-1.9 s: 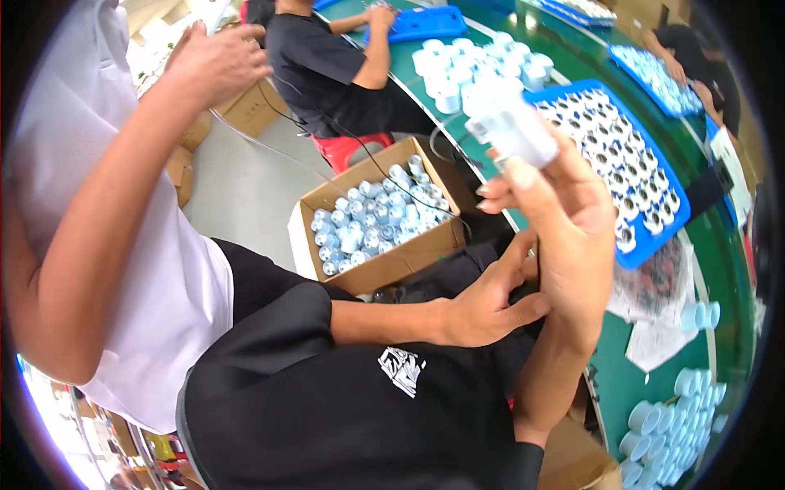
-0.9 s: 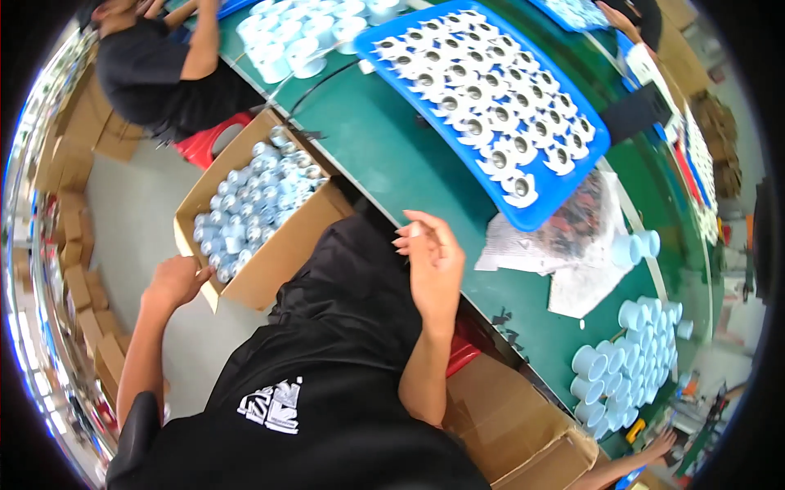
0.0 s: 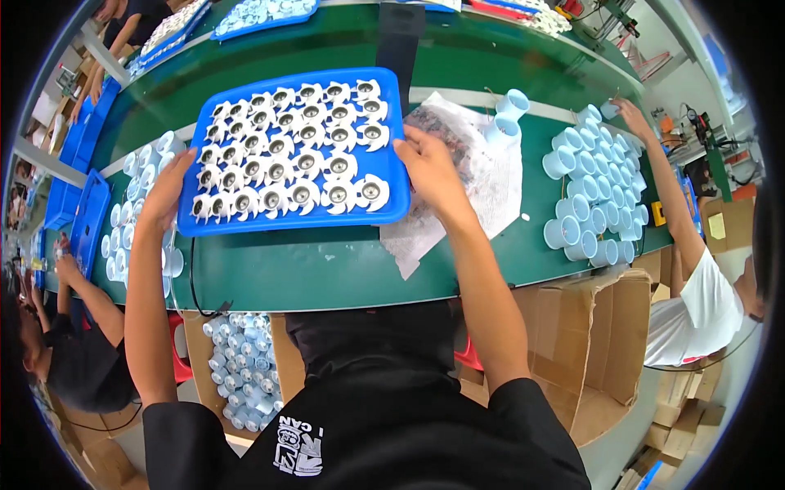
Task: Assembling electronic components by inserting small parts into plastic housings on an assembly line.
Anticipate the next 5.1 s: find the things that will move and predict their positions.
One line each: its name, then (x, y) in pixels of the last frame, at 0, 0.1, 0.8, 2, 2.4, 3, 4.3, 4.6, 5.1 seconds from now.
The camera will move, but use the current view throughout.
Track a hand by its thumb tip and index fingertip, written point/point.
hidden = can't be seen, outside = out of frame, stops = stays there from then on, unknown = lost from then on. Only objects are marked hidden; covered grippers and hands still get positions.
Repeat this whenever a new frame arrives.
left hand: (198, 150)/(206, 154) (201, 151)/(213, 158) (187, 154)/(206, 158) (352, 265)/(355, 260) (346, 259)/(351, 254) (346, 254)/(349, 264) (329, 245)/(339, 267) (324, 255)/(340, 273) (360, 271)/(365, 282)
right hand: (396, 145)/(388, 135) (398, 135)/(390, 125) (376, 137)/(373, 121) (378, 66)/(387, 58) (411, 81)/(417, 64) (486, 160)/(500, 146) (524, 250)/(522, 248) (522, 255)/(520, 251) (531, 267)/(529, 259)

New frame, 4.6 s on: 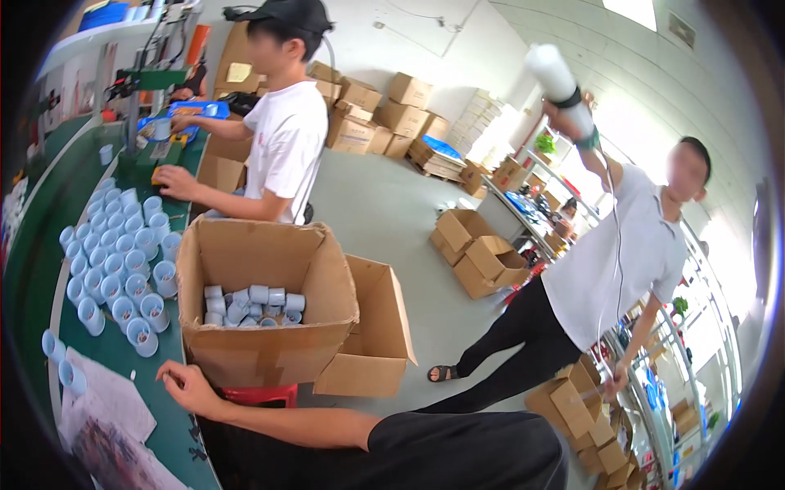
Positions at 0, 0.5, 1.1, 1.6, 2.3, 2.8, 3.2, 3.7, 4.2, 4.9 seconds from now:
white glue dispenser bottle with green cap: (563, 96) (563, 96) (259, 255) (201, 300) (134, 440) (121, 439) (118, 432) (123, 438) (126, 435) (125, 428)
left hand: outside outside (232, 484)/(236, 480) (214, 479)/(219, 473) (125, 459)/(112, 432) (130, 443)/(124, 432) (135, 429)/(119, 420) (151, 434)/(135, 426) (159, 436)/(144, 421) (155, 439)/(152, 422)
right hand: (165, 377)/(162, 378) (173, 373)/(166, 374) (197, 356)/(178, 287) (174, 412)/(151, 370) (172, 469)/(153, 453) (159, 429)/(128, 404) (142, 391)/(108, 380) (126, 387)/(96, 387) (114, 379)/(88, 385) (112, 379)/(78, 367)

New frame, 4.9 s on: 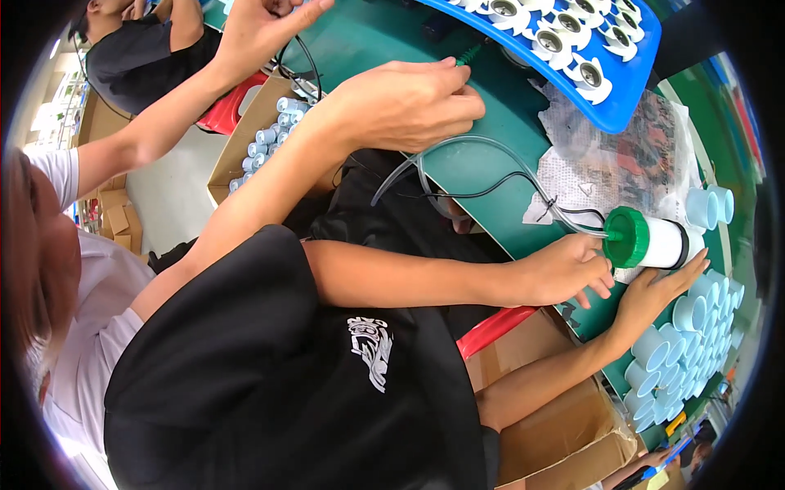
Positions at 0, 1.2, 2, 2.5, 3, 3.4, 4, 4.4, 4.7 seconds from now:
blue tray of white fan rotors: (564, 31) (564, 31) (564, 31) (528, 23) (553, 54) (574, 81) (569, 90) (576, 64) (558, 21)
white glue dispenser bottle with green cap: (646, 241) (654, 265) stops
left hand: (609, 261)/(613, 268) (601, 268)/(612, 267) (587, 268)/(600, 265) (590, 265)/(601, 276) (590, 257)/(600, 274) (589, 254)/(601, 270) (594, 250)/(608, 271) (592, 263)/(599, 276) (597, 264)/(596, 279)
right hand: (664, 267)/(705, 249) (660, 267)/(699, 260) (671, 235)/(690, 218) (619, 153)/(624, 120) (640, 211)/(650, 168) (656, 258)/(667, 214) (667, 264)/(675, 226) (673, 228)/(677, 184) (672, 171)/(668, 132)

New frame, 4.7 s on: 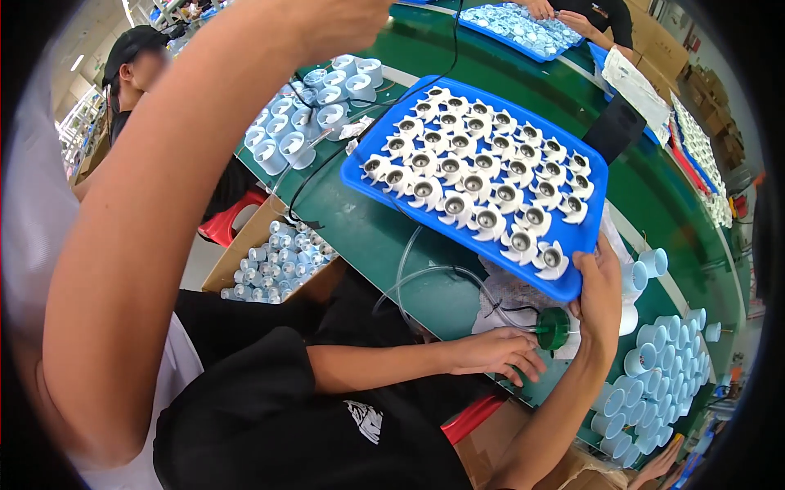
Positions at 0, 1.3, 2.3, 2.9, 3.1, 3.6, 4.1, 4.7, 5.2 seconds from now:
blue tray of white fan rotors: (478, 178) (468, 163) stops
left hand: (534, 343)/(538, 354) (520, 374)/(536, 359) (522, 372)/(531, 368) (525, 369)/(533, 366) (522, 372)/(531, 369) (516, 372)/(527, 372) (518, 372)/(528, 371) (513, 352)/(517, 352) (536, 351)/(512, 358)
right hand: (580, 256)/(579, 225) (592, 360)/(585, 352) (572, 356)/(596, 344) (583, 329)/(585, 348) (583, 347)/(582, 355) (568, 357)/(578, 355) (561, 354)/(579, 354) (561, 350)/(579, 345) (573, 356)/(598, 350)

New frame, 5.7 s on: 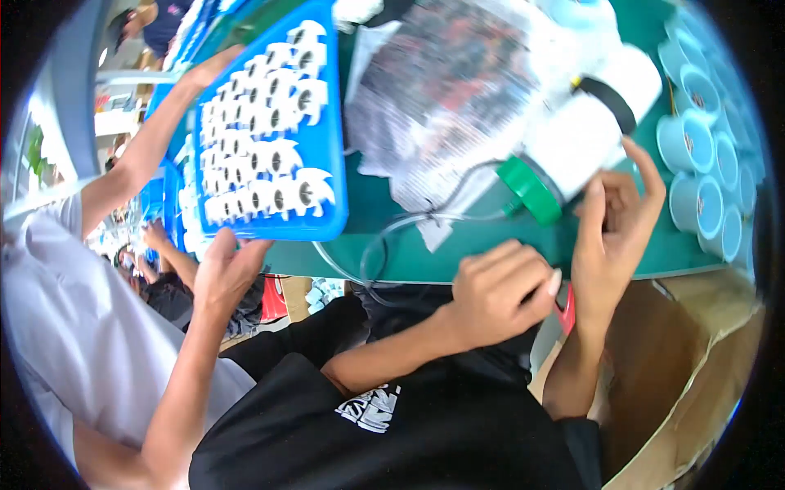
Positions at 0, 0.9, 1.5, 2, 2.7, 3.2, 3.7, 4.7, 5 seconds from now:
white glue dispenser bottle with green cap: (583, 131) (591, 130) (626, 139) (625, 162) (619, 256) (527, 193) (637, 119) (555, 107) (549, 106)
left hand: (544, 275)/(532, 287) (540, 262)/(543, 269) (539, 283)/(539, 287) (534, 163)/(556, 143) (595, 166)/(626, 169) (256, 201)/(270, 187) (282, 217)/(282, 196) (280, 197)/(260, 184) (278, 197)/(262, 181)
right hand: (592, 186)/(624, 146) (610, 187)/(572, 100) (602, 142)/(649, 121) (653, 190)/(666, 151) (576, 256)/(677, 201) (633, 161)/(658, 96) (682, 105)/(636, 74) (554, 102)/(521, 60) (565, 111)/(528, 43)

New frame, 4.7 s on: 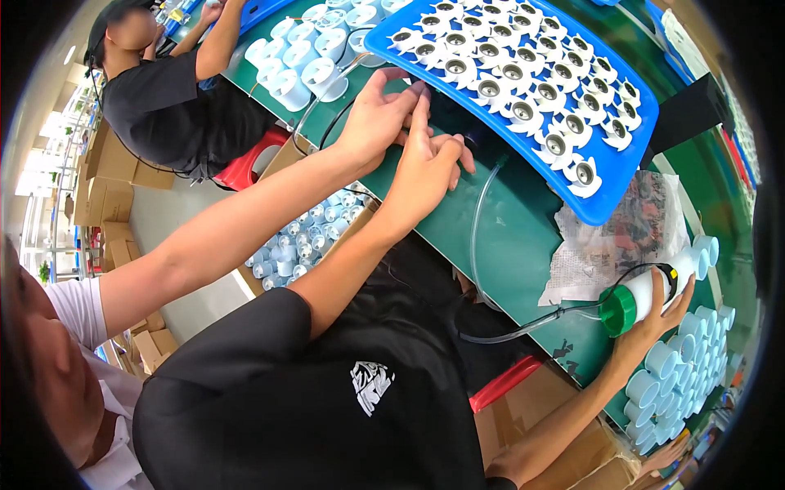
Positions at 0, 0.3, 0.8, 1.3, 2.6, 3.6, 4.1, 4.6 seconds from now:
left hand: (458, 139)/(427, 96) (459, 137)/(433, 98) (461, 136)/(444, 96) (514, 251)/(485, 290) (543, 229)/(530, 256) (375, 114)/(393, 163) (545, 142)/(540, 136) (326, 245)/(328, 254)
right hand: (641, 290)/(657, 266) (638, 296)/(665, 263) (635, 316)/(664, 279) (625, 327)/(665, 316) (651, 367)/(666, 350) (582, 357)/(589, 345) (571, 334)/(577, 324) (565, 334)/(575, 325)

